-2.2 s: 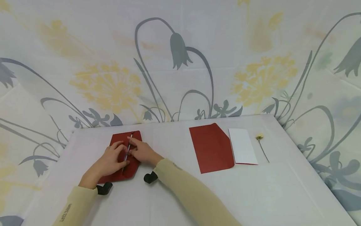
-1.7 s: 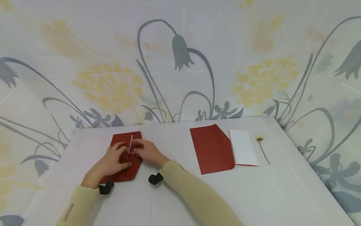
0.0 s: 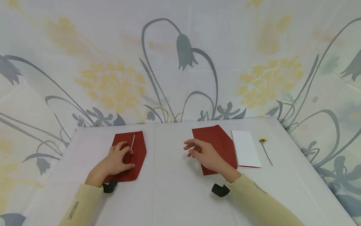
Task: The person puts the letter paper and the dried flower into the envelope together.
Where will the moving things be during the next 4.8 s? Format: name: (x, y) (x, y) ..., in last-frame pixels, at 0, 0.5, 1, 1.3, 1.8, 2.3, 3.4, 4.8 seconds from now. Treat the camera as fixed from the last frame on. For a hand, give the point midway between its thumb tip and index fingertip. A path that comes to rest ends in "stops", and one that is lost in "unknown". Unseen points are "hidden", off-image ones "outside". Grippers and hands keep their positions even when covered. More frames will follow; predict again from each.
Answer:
left hand: (135, 160) (136, 159) (135, 153) (142, 145) (170, 149) (198, 149) (209, 152) (218, 155)
right hand: (189, 147) (221, 149) (223, 152) (223, 152) (225, 150) (224, 151) (220, 150) (217, 155)

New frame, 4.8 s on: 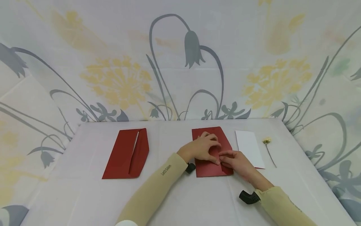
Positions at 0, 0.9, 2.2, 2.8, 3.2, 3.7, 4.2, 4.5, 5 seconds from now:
folded white letter paper: (250, 149) (250, 149) (248, 150) (248, 149) (248, 148) (249, 144) (240, 143) (234, 147) (230, 151)
right hand: (220, 155) (234, 151) (253, 149) (253, 149) (254, 147) (256, 142) (247, 143) (241, 147) (234, 154)

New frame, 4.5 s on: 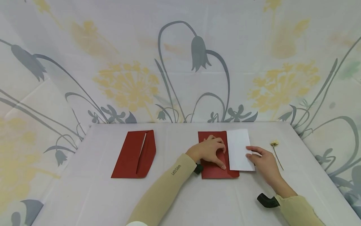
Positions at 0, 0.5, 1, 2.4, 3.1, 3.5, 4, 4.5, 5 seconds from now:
folded white letter paper: (240, 150) (236, 154) (234, 154) (228, 153) (227, 155) (226, 154) (224, 151) hidden hidden
right hand: (247, 150) (240, 156) (238, 156) (230, 149) (231, 149) (228, 148) (225, 145) stops

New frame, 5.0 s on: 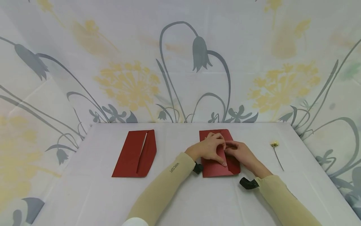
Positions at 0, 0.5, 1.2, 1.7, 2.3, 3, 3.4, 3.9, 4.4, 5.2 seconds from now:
dried yellow flower: (276, 154) (276, 154) (276, 154) (276, 154) (277, 154) (273, 152) (274, 152) (274, 150) (267, 154) (243, 146)
right hand: (225, 145) (235, 147) (271, 147) (284, 150) (278, 153) (276, 155) (278, 154) (276, 152) (268, 155) (242, 147)

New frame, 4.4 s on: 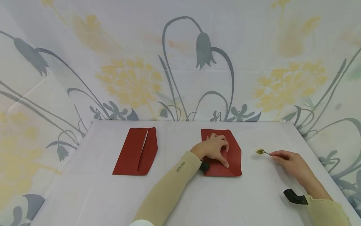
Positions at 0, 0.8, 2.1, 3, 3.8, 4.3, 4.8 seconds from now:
dried yellow flower: (270, 154) (245, 146) (233, 143) (228, 148) (229, 148) (228, 150) hidden
right hand: (270, 155) (245, 146) (232, 145) (227, 153) (233, 146) (230, 149) (228, 148)

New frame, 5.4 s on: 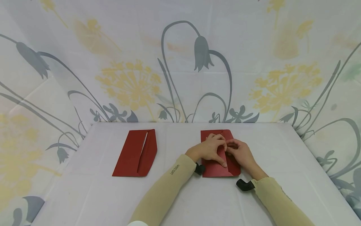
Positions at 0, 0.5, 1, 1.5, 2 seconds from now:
right hand: (226, 145) (226, 146) (230, 148) (236, 149) (237, 149)

